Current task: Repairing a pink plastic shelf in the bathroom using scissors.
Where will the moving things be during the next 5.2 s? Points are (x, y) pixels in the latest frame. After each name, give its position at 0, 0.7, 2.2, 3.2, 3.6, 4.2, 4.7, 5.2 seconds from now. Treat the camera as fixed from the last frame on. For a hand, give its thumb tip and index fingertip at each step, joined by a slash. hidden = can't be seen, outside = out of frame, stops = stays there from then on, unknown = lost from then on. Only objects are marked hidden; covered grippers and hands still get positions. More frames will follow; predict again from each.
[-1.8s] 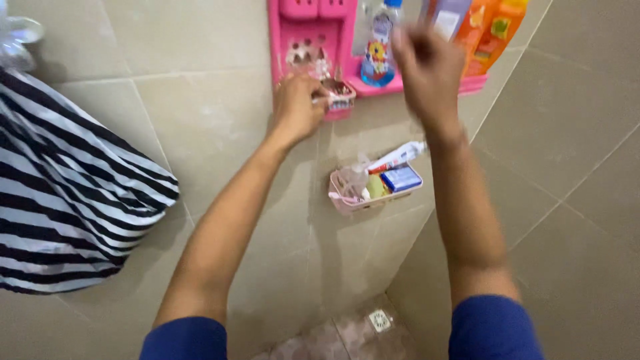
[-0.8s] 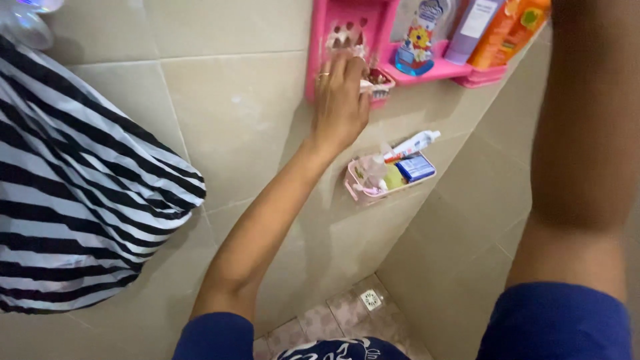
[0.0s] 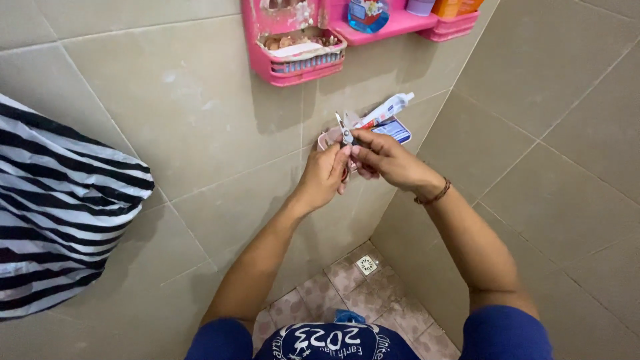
black and orange-red handled scissors: (347, 150) (352, 119) (378, 69) (345, 79) (375, 73) (354, 79) (371, 75) (357, 87)
left hand: (347, 149)/(352, 156) (358, 132)/(352, 135) (312, 76)/(289, 45) (310, 69)/(285, 42) (312, 72)/(284, 39) (310, 74)/(285, 41) (309, 75)/(282, 42) (311, 76)/(280, 43)
right hand: (353, 150)/(339, 144) (349, 109)/(351, 118) (353, 45)/(376, 57) (316, 50)/(344, 53) (351, 47)/(377, 56) (328, 51)/(357, 58) (344, 51)/(368, 60) (335, 55)/(362, 72)

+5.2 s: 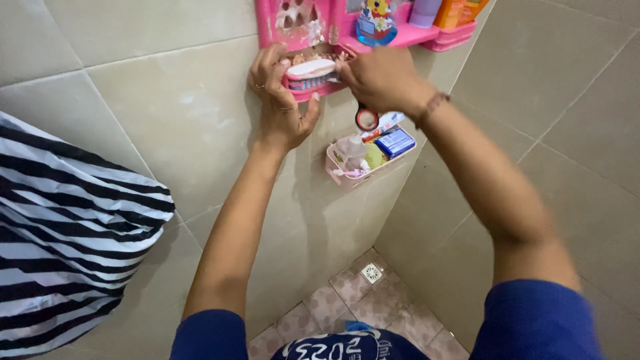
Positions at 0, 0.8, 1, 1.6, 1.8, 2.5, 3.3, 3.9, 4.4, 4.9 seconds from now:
black and orange-red handled scissors: (360, 102) (338, 110) (337, 112) (320, 109) (319, 108) (344, 95) (321, 108) (330, 104) (303, 114) (297, 115)
left hand: (315, 93)/(288, 64) (312, 99)/(287, 69) (309, 102)/(284, 72) (295, 96)/(265, 71) (290, 100)/(258, 69) (290, 99)/(257, 66) (287, 101)/(255, 70) (287, 97)/(257, 72) stops
right hand: (338, 72)/(364, 88) (337, 72)/(349, 90) (332, 77)/(352, 91) (318, 74)/(336, 90) (315, 73)/(334, 86) (332, 58)/(350, 70) (318, 74)/(334, 84) (308, 73)/(332, 87) (291, 77)/(314, 92) (292, 79)/(312, 98)

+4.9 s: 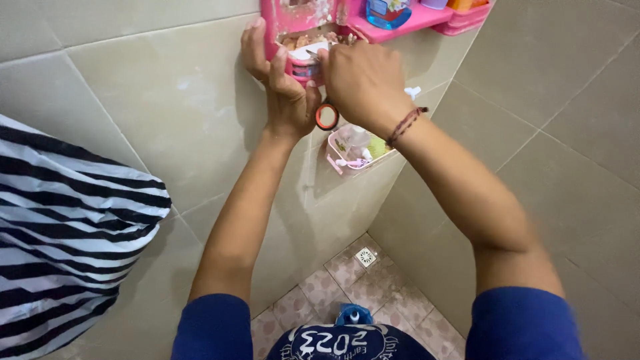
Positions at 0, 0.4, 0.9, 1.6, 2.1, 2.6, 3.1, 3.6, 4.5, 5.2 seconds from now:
black and orange-red handled scissors: (325, 96) (329, 91) (339, 81) (354, 71) (352, 74) (355, 72) (351, 74) (336, 79) (324, 82) (311, 69)
left hand: (316, 74)/(283, 46) (317, 77)/(274, 50) (312, 69)/(259, 40) (322, 52)/(310, 38) (318, 56)/(313, 38) (317, 56)/(313, 39) (316, 58)/(314, 44) (314, 67)/(307, 33) (309, 72)/(294, 26) (309, 69)/(294, 23)
right hand: (322, 55)/(341, 77) (324, 48)/(343, 65) (322, 45)/(343, 54) (354, 31)/(367, 46) (356, 46)/(365, 59) (366, 49)/(371, 63) (358, 57)/(364, 69) (344, 61)/(351, 74) (331, 66)/(341, 78) (314, 70)/(327, 78)

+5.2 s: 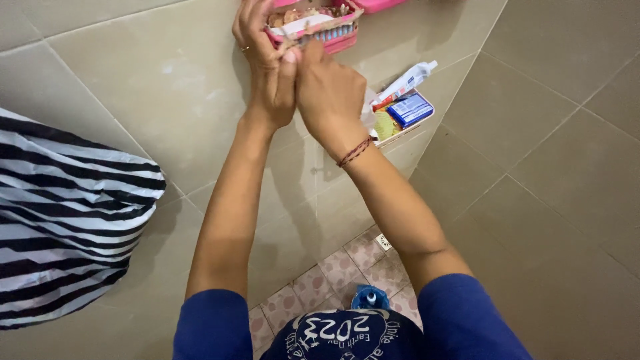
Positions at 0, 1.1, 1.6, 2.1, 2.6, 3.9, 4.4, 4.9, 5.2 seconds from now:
black and orange-red handled scissors: (298, 52) (426, 320) (433, 329) (423, 332) (432, 336) (438, 330) (436, 339) (442, 346) (445, 339)
left hand: (291, 53)/(272, 1) (394, 295)/(396, 300) (403, 300)/(399, 305) (422, 315)/(422, 310) (408, 309)/(404, 308) (424, 298)/(426, 297) (431, 320)/(433, 318) (415, 306)/(411, 304) (421, 316)/(431, 300)
right hand: (301, 53)/(317, 61) (409, 298)/(426, 303) (433, 323)/(435, 326) (422, 326)/(428, 335) (430, 329)/(433, 334) (438, 318)/(439, 322) (431, 331)/(440, 337) (440, 335)/(444, 342) (448, 332)/(448, 333)

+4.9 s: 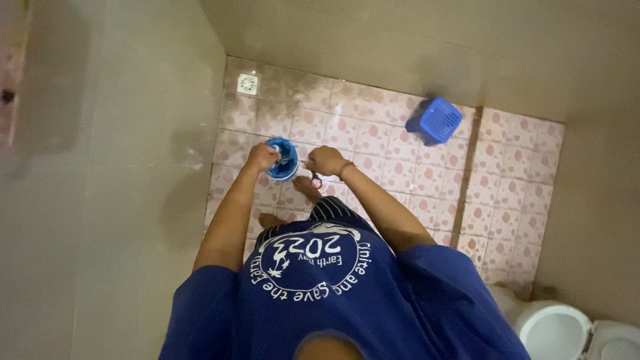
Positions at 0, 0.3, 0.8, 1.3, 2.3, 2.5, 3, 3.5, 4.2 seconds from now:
black and orange-red handled scissors: (313, 172) (313, 163) (234, 166) outside outside outside outside outside hidden
left hand: (280, 154)/(277, 154) (289, 158)/(287, 136) (222, 143)/(224, 141) outside unknown
right hand: (304, 166)/(314, 166) (310, 157)/(313, 155) (228, 159)/(222, 161) outside unknown

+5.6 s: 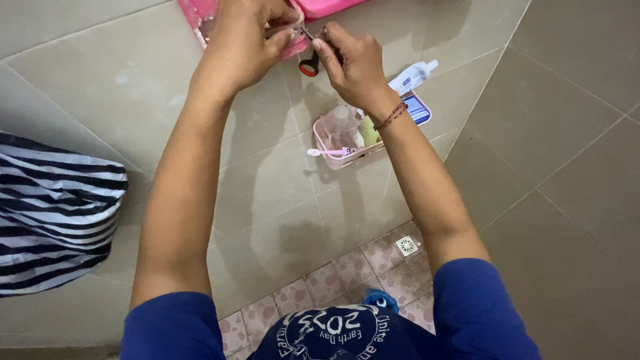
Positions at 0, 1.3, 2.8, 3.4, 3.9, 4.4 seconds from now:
black and orange-red handled scissors: (316, 52) (314, 65) (429, 309) (436, 315) (449, 313) (427, 207)
left hand: (292, 35)/(292, 14) (299, 31)/(296, 18) (417, 296)/(424, 290) (429, 296)/(431, 293) (416, 292)/(416, 293) (405, 271)/(417, 244)
right hand: (314, 41)/(327, 46) (321, 39)/(318, 55) (427, 297)/(427, 299) (432, 304)/(433, 309) (443, 302)/(450, 307) (437, 198)/(427, 199)

